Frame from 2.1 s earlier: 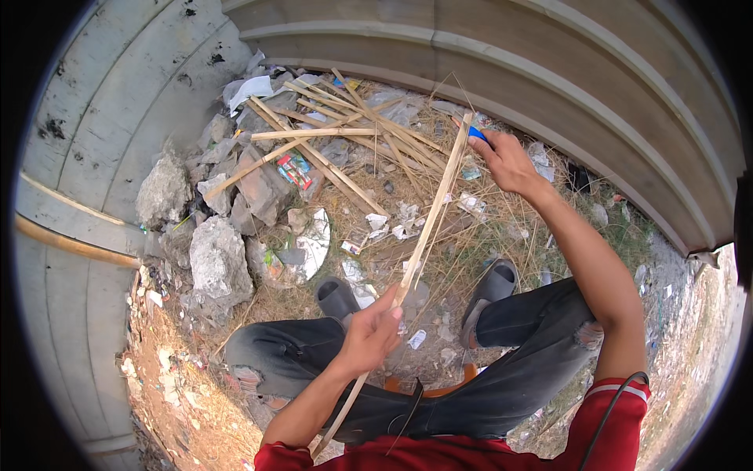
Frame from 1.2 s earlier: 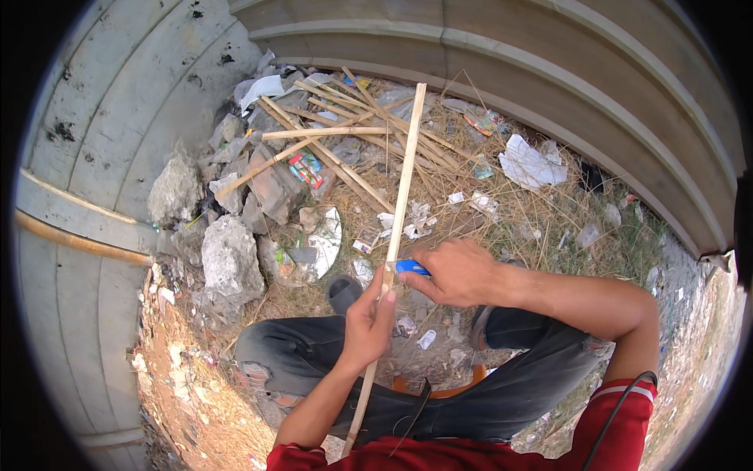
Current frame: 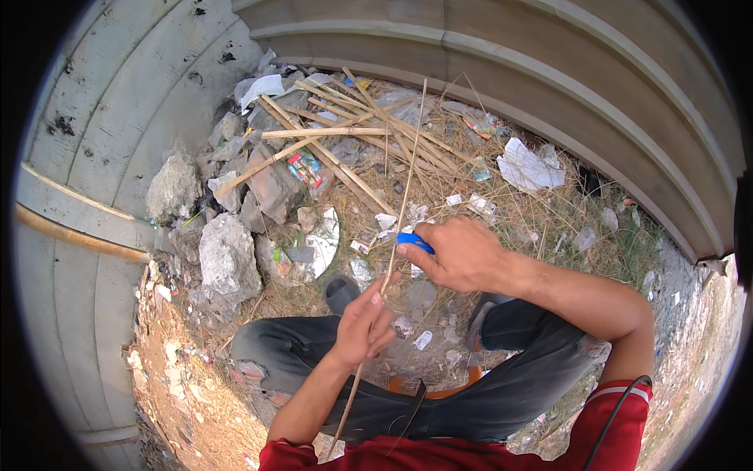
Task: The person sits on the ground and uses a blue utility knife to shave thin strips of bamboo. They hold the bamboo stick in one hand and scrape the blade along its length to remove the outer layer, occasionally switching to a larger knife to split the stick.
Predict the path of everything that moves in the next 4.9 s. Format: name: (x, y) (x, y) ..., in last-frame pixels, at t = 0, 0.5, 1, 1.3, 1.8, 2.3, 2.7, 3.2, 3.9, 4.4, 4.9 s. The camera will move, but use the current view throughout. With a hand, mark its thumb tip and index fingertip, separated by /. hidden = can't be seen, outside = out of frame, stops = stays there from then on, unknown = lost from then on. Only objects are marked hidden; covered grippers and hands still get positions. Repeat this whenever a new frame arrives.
long thin bamboo strip: (389, 268) (397, 274) (404, 279) (393, 271) (398, 272) (405, 280) (422, 281) (410, 272) (420, 279) (414, 277) (401, 274)
blue utility knife: (416, 243) (442, 176) (531, 131) (440, 204) (445, 184) (474, 145) (535, 128) (465, 177) (503, 132) (496, 130) (472, 152)
left hand: (376, 293)/(397, 275) (379, 303)/(400, 287) (384, 316)/(404, 295) (376, 304)/(397, 283) (380, 304)/(397, 283) (394, 314)/(401, 287) (406, 328)/(405, 300) (401, 318)/(395, 289) (407, 323)/(406, 297) (399, 318)/(405, 288) (384, 311)/(400, 287)
right hand: (407, 250)/(430, 249) (429, 182)/(452, 191) (525, 127)/(536, 152) (425, 209)/(450, 220) (426, 192)/(449, 199) (459, 147)/(479, 160) (525, 122)/(536, 142) (436, 197)/(446, 193) (498, 126)/(507, 137) (485, 122)/(499, 133) (454, 149)/(470, 159)

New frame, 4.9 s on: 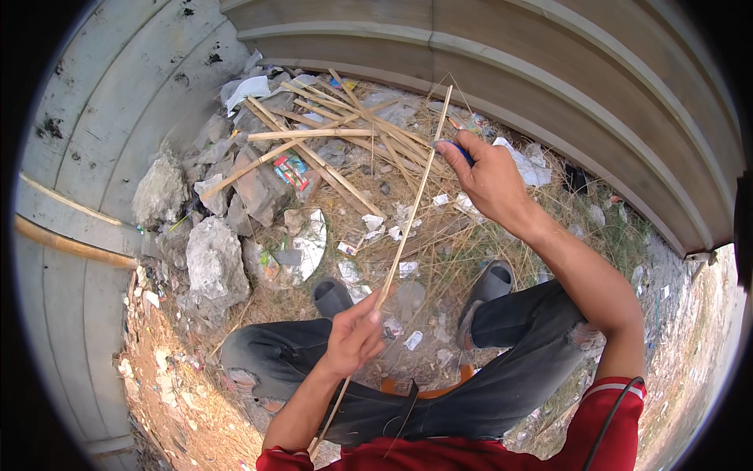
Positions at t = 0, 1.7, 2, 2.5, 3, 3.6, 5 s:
long thin bamboo strip: (391, 274) (380, 263) stops
blue utility knife: (460, 151) (410, 249) (396, 258) (396, 262) (397, 258) (396, 257) (396, 275)
left hand: (375, 312)/(391, 287) (369, 301)/(381, 273) stops
right hand: (442, 148)/(458, 158) (394, 257)/(414, 253) (390, 269)/(406, 255) (388, 273)/(404, 263) (385, 268)/(407, 257) (385, 267)/(410, 255) (376, 288)/(407, 281)

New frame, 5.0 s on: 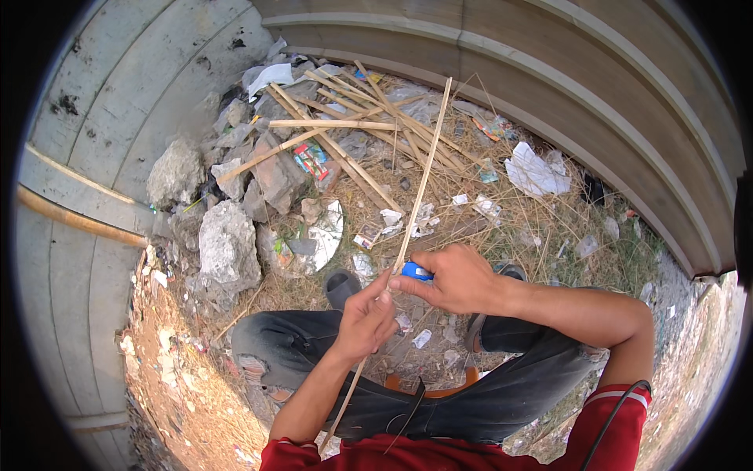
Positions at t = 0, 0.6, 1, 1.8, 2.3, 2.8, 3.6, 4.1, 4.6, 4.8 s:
long thin bamboo strip: (399, 264) (388, 257) (403, 257) (394, 257) (377, 254) (369, 249) (374, 249) (374, 250) (378, 251) (370, 247)
blue utility knife: (416, 272) (454, 229) (442, 228) (408, 292) (391, 273) (383, 257) (411, 269) (407, 272) (401, 267) (394, 261)
left hand: (385, 293)/(398, 266) (388, 288)/(383, 257) (400, 292)/(395, 258) (400, 295)/(394, 260) (398, 280)/(386, 256) (390, 263)/(368, 242) (386, 258)/(389, 261) (384, 261)/(389, 269) (385, 255)/(390, 276) (377, 251)/(386, 276)
right hand: (396, 284)/(426, 279) (417, 234)/(428, 231) (410, 243)/(418, 241) (417, 306)/(422, 291) (412, 280)/(416, 269) (402, 261)/(408, 249) (410, 283)/(407, 278) (403, 286)/(393, 282) (392, 282)/(385, 269) (389, 276)/(386, 268)

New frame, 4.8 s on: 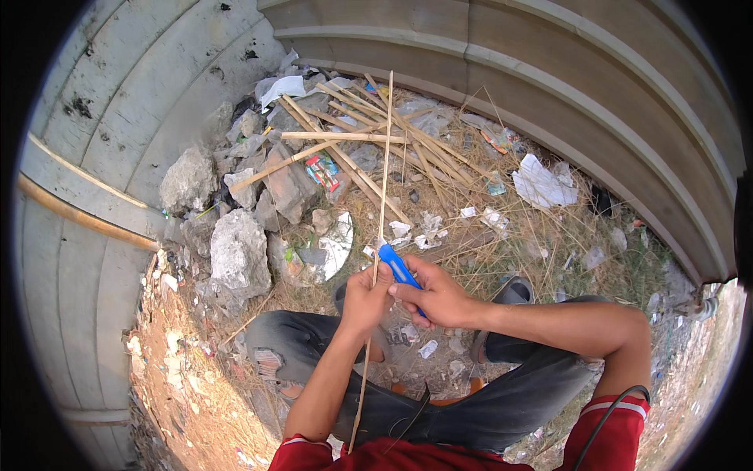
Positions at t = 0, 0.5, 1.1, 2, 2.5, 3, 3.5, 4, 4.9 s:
long thin bamboo strip: (378, 257) (380, 256) (383, 261) (388, 261) (387, 261) (400, 265) (417, 261) (415, 262) (396, 268)
blue utility knife: (401, 271) (408, 283) (403, 280) (471, 201) (408, 278) (485, 149) (450, 214) (449, 215) (420, 260)
left hand: (384, 260)/(393, 285) (377, 277)/(384, 299) (403, 281)/(386, 300) (387, 278)/(395, 296) (407, 283)/(402, 293) (403, 290)/(401, 313) (409, 296)/(421, 307) (413, 301)/(406, 270) (395, 297)/(390, 263)
right hand: (395, 285)/(393, 277) (409, 300)/(424, 298) (408, 292)/(425, 291) (468, 214)/(476, 211) (429, 288)/(440, 285) (487, 164)/(494, 163) (417, 243)/(423, 230) (428, 234)/(440, 236) (445, 263)/(451, 261)

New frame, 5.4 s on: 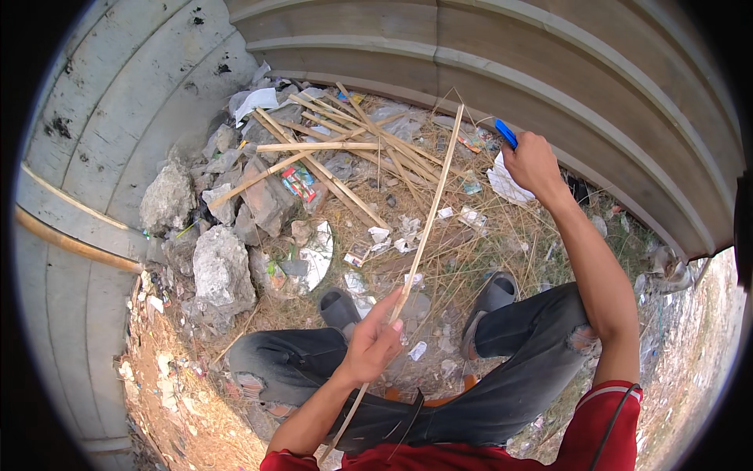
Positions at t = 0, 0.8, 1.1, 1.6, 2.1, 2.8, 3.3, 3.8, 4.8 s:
long thin bamboo strip: (408, 283) (424, 281) (409, 280) (435, 290) (420, 277) (126, 249) (153, 264) (381, 272) (374, 261)
blue utility knife: (507, 134) (529, 122) (465, 190) (538, 125) (490, 156) (450, 206) (411, 235) (428, 208) (393, 279)
left hand: (398, 325)/(400, 291) (404, 331)/(409, 297) (402, 325)/(396, 289) (411, 344)/(413, 309) (402, 326)/(404, 292) (138, 283)/(121, 242) (160, 257)/(171, 236) (371, 310)/(375, 278) (372, 293)/(376, 273)
right hand: (508, 148)/(514, 150) (529, 139)/(536, 143) (485, 202)/(494, 200) (534, 136)/(544, 143) (461, 163)/(472, 186) (424, 241)/(429, 238) (382, 263)/(390, 271) (404, 196)/(408, 218) (408, 284)/(418, 279)

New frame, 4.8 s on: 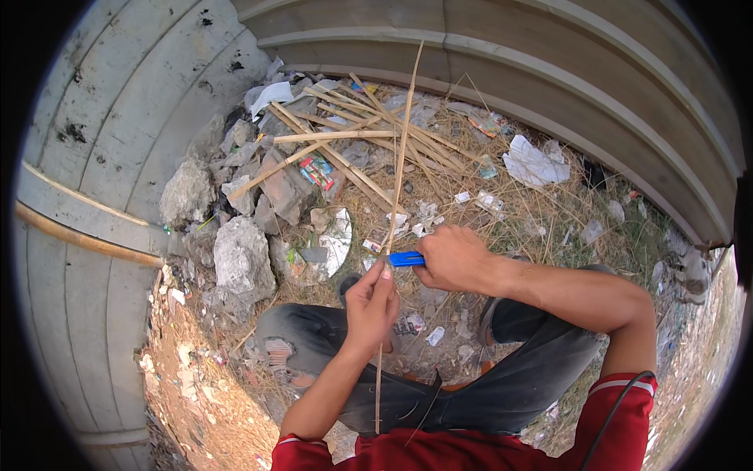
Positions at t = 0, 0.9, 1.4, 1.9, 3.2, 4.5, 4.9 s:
long thin bamboo strip: (389, 241) (382, 242) (422, 256) (368, 240) (413, 251) (414, 249) (408, 234)
blue utility knife: (408, 259) (410, 181) (485, 110) (532, 103) (465, 126) (512, 88) (458, 139)
left hand: (388, 273)/(391, 254) (377, 288)/(385, 270) (388, 346)/(399, 324) (348, 352)/(369, 333) (384, 341)/(391, 312) (372, 324)/(393, 305) (376, 314)/(395, 291)
right hand: (423, 264)/(433, 259) (429, 190)/(435, 188) (502, 124)/(505, 126) (522, 117)/(535, 127) (483, 129)/(486, 129) (491, 87)/(491, 101) (423, 151)/(435, 161)

